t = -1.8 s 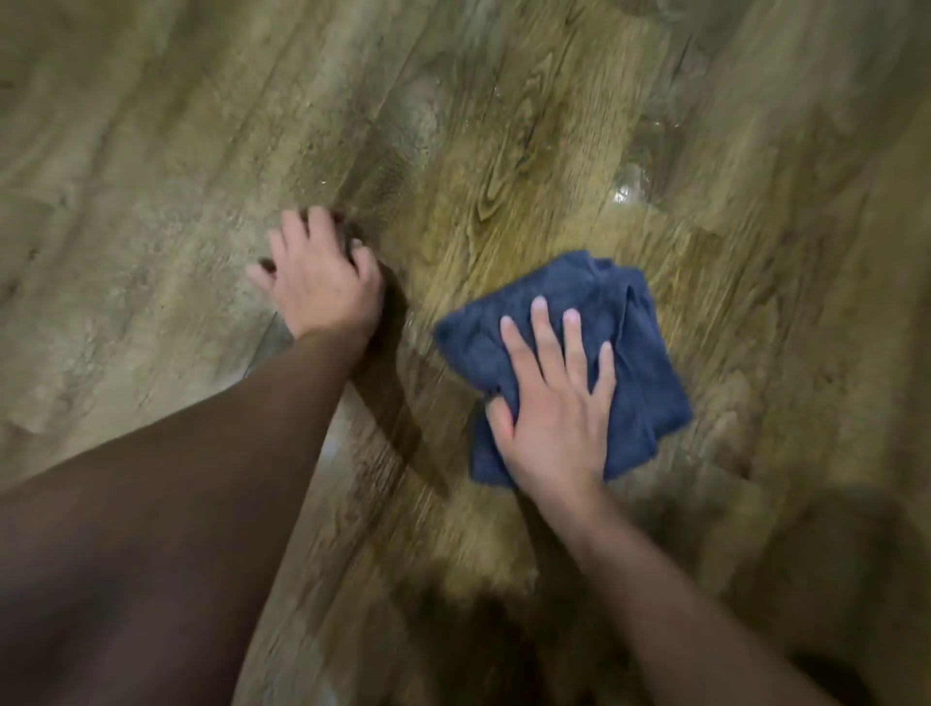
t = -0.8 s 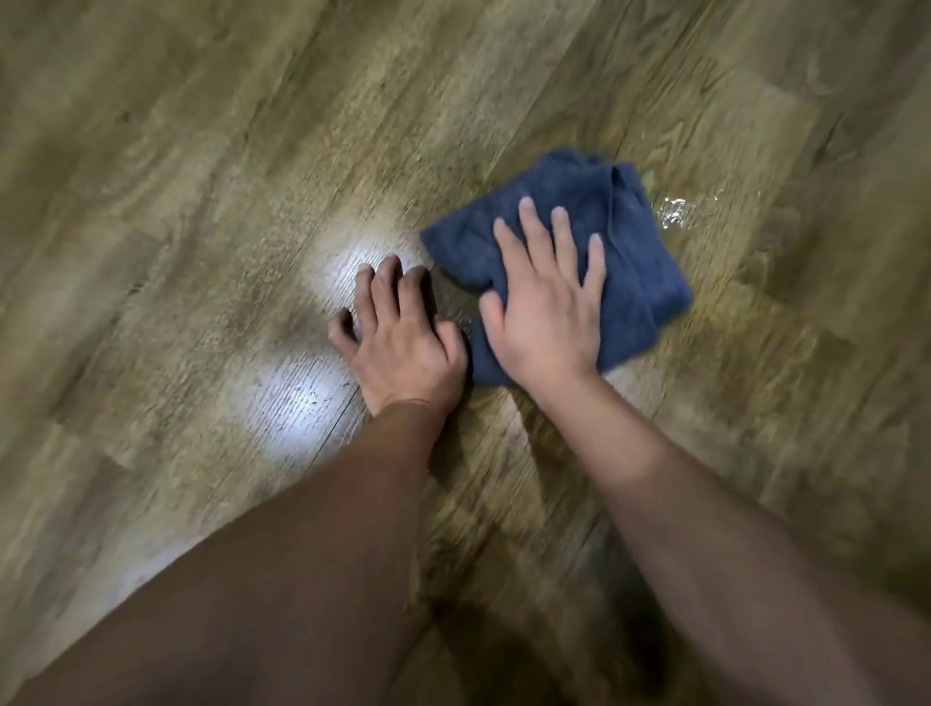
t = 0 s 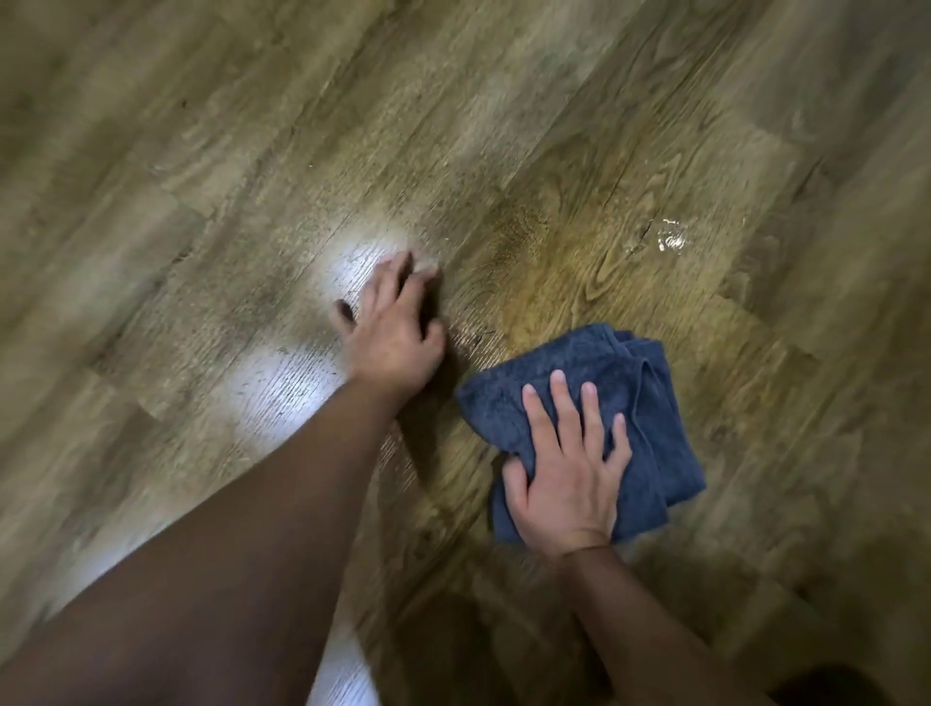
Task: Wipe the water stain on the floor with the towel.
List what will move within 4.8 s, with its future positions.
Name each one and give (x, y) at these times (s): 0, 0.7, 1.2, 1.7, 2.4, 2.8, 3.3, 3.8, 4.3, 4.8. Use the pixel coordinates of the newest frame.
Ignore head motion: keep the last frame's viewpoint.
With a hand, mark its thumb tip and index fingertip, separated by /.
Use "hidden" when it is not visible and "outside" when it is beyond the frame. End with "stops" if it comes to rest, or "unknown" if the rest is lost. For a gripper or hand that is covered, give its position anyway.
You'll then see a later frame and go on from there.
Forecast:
blue towel: (580, 432) (466, 234) (518, 418) (478, 347) (592, 381) (813, 455) (815, 442) (799, 428) (748, 237) (740, 237)
left hand: (437, 317)/(422, 267) (427, 390)/(350, 282) (378, 314)/(363, 283) (385, 303)/(353, 277) (409, 322)/(346, 285) (566, 284)/(538, 239) (564, 264)/(542, 214) stops
right hand: (514, 457)/(535, 387) (401, 253)/(414, 194) (462, 466)/(465, 392) (403, 377)/(402, 316) (538, 412)/(533, 353) (748, 452)/(782, 392) (736, 449)/(782, 383) (717, 434)/(766, 376) (669, 234)/(711, 181) (667, 255)/(696, 196)

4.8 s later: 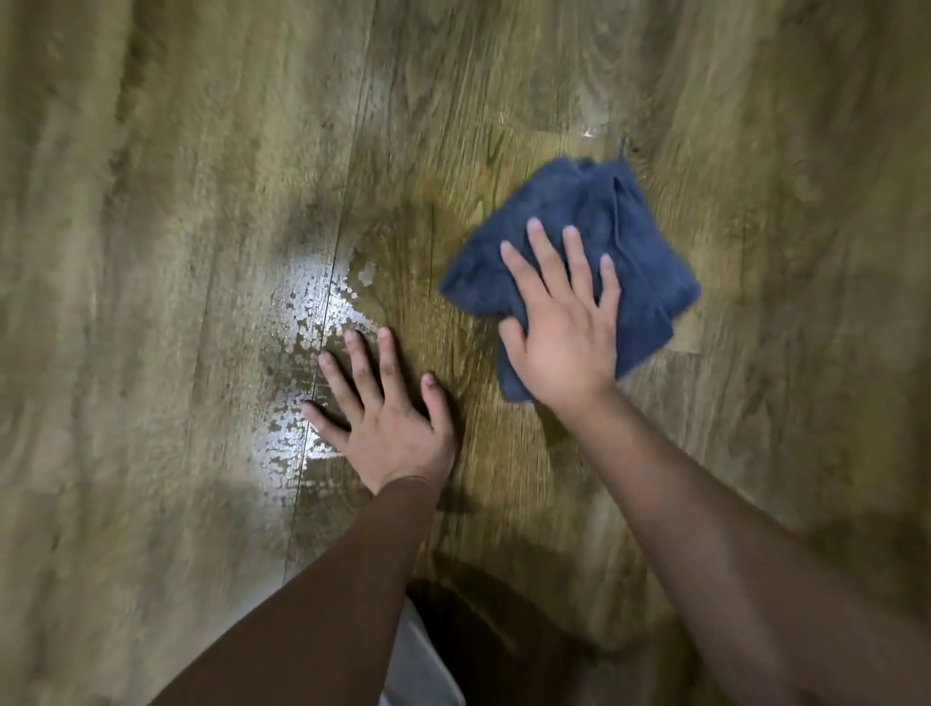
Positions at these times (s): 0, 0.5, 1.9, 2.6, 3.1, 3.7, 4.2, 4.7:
blue towel: (572, 277) (640, 427) (514, 361) (483, 236) (373, 337) (475, 191) (419, 380) (469, 240)
left hand: (422, 378)/(377, 333) (294, 272)/(224, 232) (261, 235)/(234, 228) (249, 229)/(238, 231) (255, 236)/(240, 229) (256, 231)/(238, 229) (237, 233)/(243, 227) (249, 228)/(241, 222)
right hand: (511, 323)/(512, 250) (578, 466)/(584, 392) (453, 405)/(454, 333) (441, 285)/(447, 211) (322, 409)/(323, 335) (441, 235)/(443, 166) (398, 470)/(377, 408) (443, 288)/(438, 221)

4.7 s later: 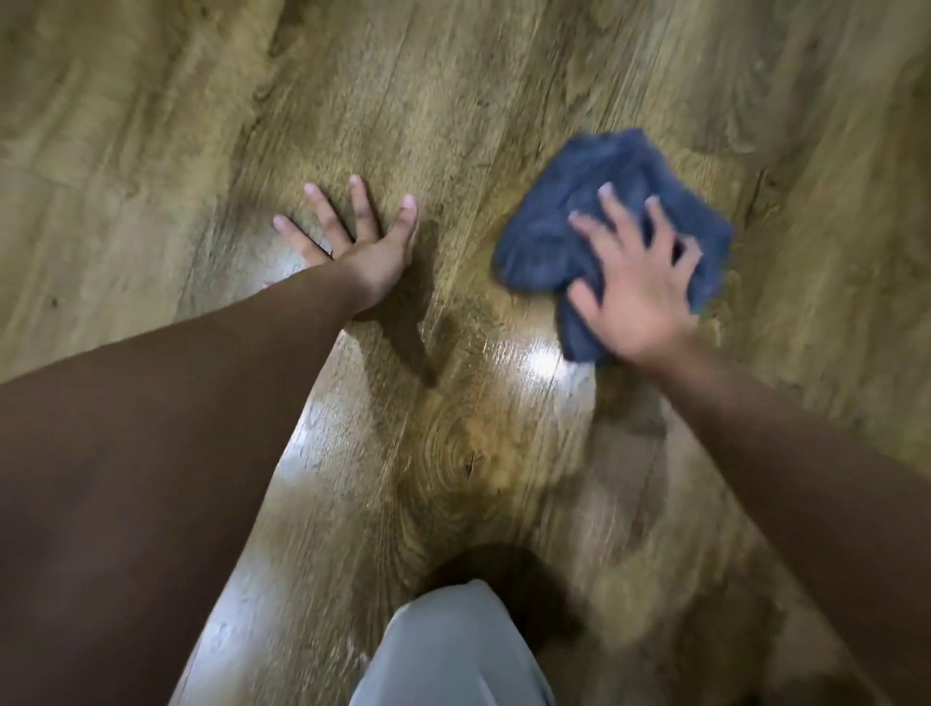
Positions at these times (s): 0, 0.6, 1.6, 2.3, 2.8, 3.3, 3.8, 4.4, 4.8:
blue towel: (611, 240) (431, 413) (412, 280) (551, 125) (800, 268) (833, 290) (792, 307) (723, 443) (774, 392)
left hand: (422, 188)/(374, 183) (407, 203)/(366, 181) (292, 216)/(280, 193) (325, 241)/(283, 196) (436, 252)/(402, 207) (600, 288)/(574, 228) (571, 285)/(559, 229) stops
right hand: (574, 283)/(580, 217) (420, 502)/(383, 460) (397, 363)/(364, 318) (509, 150)/(509, 102) (755, 284)/(782, 250) (758, 267)/(823, 237) (739, 333)/(773, 277) (653, 491)/(684, 436) (700, 399)/(768, 344)

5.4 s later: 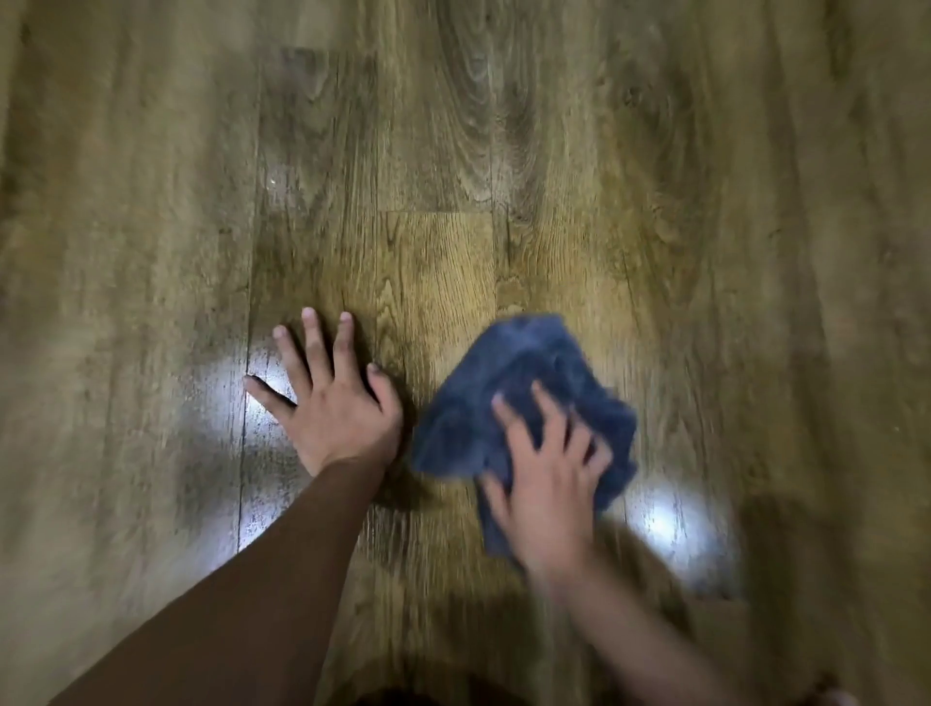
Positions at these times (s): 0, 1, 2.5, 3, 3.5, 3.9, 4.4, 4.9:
blue towel: (525, 425) (569, 304) (410, 311) (339, 477) (298, 275) (281, 363) (264, 282) (318, 438)
left hand: (367, 371)/(338, 320) (375, 376)/(355, 323) (148, 479)/(114, 459) (154, 476)/(126, 454) stops
right hand: (482, 473)/(502, 398) (527, 334)/(553, 281) (374, 351)/(369, 281) (312, 569)/(290, 487) (267, 318)/(254, 251) (262, 434)/(237, 358) (231, 317)/(220, 253) (300, 499)/(285, 430)

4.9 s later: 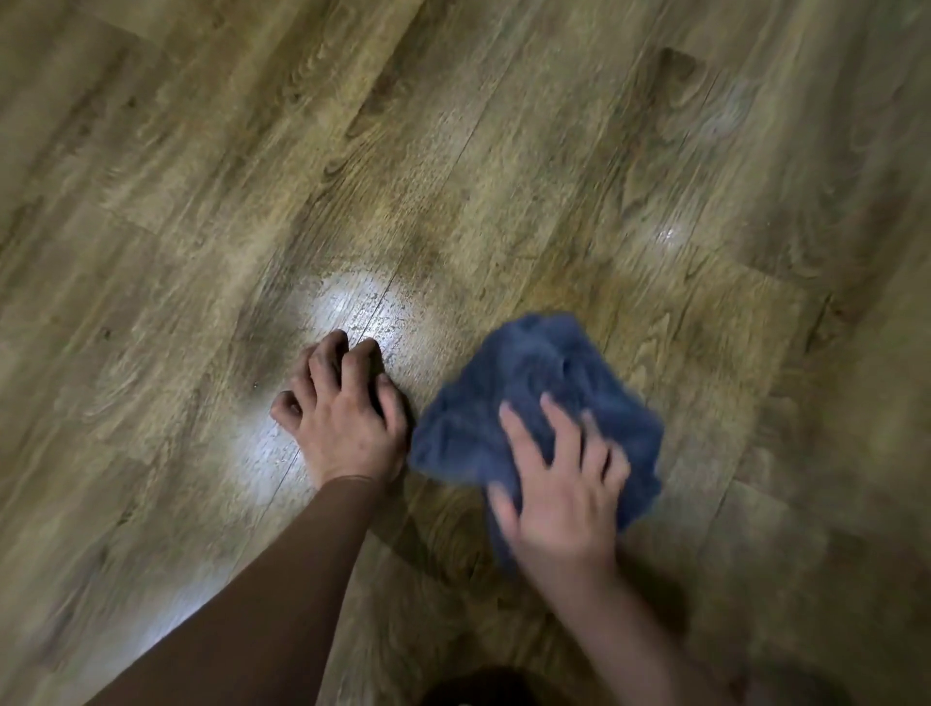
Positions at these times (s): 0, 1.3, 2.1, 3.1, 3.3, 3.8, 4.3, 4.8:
blue towel: (541, 429) (405, 476) (338, 631) (404, 668) (499, 542) (647, 445) (476, 701) (778, 401)
left hand: (383, 381)/(369, 349) (274, 423)/(272, 395) (288, 418)/(261, 374) (369, 469)/(363, 442) (392, 473)/(389, 443) (394, 487)/(384, 464) (412, 459)/(396, 424) (455, 496)/(446, 443)
right hand: (498, 475)/(517, 407) (382, 535)/(361, 461) outside/(297, 648) outside/(360, 672) (487, 594)/(464, 526) (598, 466)/(621, 407) outside/(447, 699) (732, 410)/(767, 374)

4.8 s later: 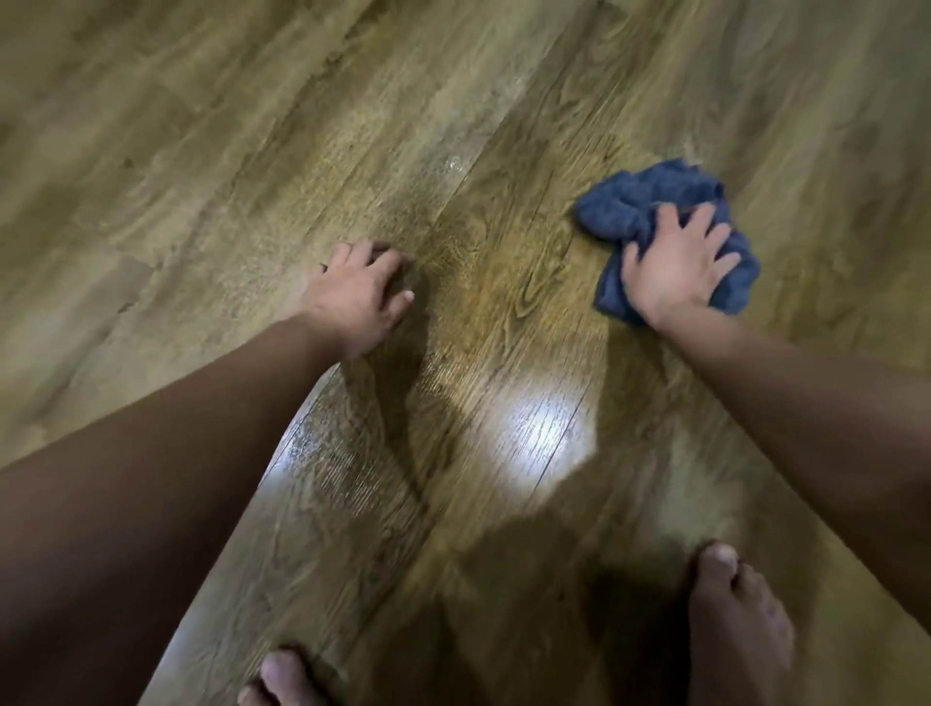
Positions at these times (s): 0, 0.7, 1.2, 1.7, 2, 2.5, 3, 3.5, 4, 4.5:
blue towel: (666, 240) (496, 475) (729, 354) (533, 624) (729, 337) (610, 354) (554, 359) (659, 188) (471, 354) (613, 112)
left hand: (410, 290)/(406, 256) (490, 334)/(495, 276) (547, 360)/(561, 304) (603, 365)/(618, 309) (569, 338)/(581, 271) (504, 315)/(494, 262) (497, 252)/(483, 222) (498, 244)/(470, 205) (457, 191)/(430, 178) (476, 180)/(447, 181)
right hand: (633, 248)/(660, 223) (519, 528)/(477, 473) (699, 373)/(723, 330) (588, 702)/(530, 646) (715, 365)/(721, 316) (575, 394)/(586, 343) (551, 400)/(529, 348) (617, 196)/(641, 161) (475, 409)/(445, 358) (579, 117)/(594, 87)

